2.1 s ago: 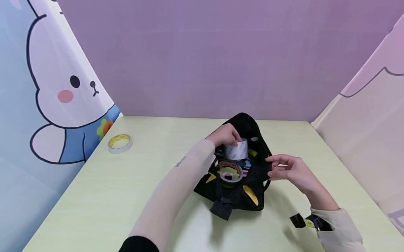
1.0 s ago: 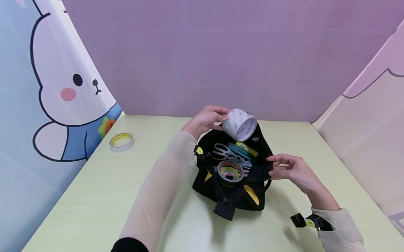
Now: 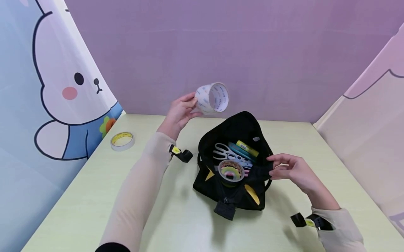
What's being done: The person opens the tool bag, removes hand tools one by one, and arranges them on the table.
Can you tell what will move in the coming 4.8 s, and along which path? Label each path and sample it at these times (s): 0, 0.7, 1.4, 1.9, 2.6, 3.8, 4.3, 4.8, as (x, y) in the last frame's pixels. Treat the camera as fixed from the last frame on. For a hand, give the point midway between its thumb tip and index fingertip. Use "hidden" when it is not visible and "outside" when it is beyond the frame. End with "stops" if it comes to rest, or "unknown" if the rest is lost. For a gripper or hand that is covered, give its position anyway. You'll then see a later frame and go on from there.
wide clear packing tape roll: (212, 98) (177, 103) (154, 125) (147, 135) (146, 137) stops
left hand: (197, 95) (163, 106) (141, 129) (135, 139) (135, 137) (136, 137) (142, 127) (163, 106)

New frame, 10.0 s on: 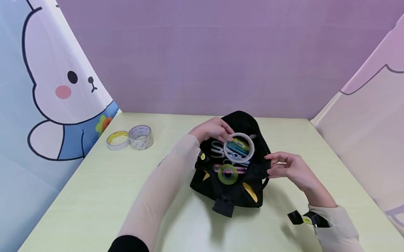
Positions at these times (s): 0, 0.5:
narrow white tape roll with red-printed core: (239, 148) (237, 131)
left hand: (233, 138) (228, 124)

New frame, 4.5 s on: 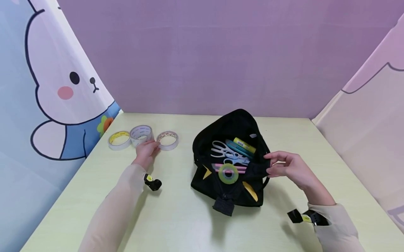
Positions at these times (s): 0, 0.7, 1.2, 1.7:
left hand: (156, 142) (155, 135) (167, 116) (182, 96)

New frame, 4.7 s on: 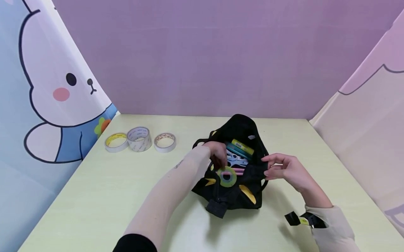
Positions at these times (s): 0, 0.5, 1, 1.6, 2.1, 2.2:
small yellow-green tape roll: (227, 176) (228, 174) (234, 165) (240, 153) (241, 130) (238, 126)
left hand: (225, 168) (226, 165) (230, 157) (235, 145) (232, 124) (231, 122)

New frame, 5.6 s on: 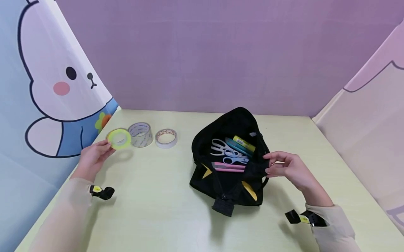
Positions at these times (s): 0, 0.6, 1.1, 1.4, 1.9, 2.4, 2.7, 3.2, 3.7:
small yellow-green tape roll: (119, 139) (99, 146) (92, 153) (97, 153) (98, 155) (101, 155) (101, 155) (101, 155) hidden
left hand: (110, 139) (88, 150) (83, 155) (87, 155) (90, 157) (84, 156) (88, 143) (114, 118) (144, 100)

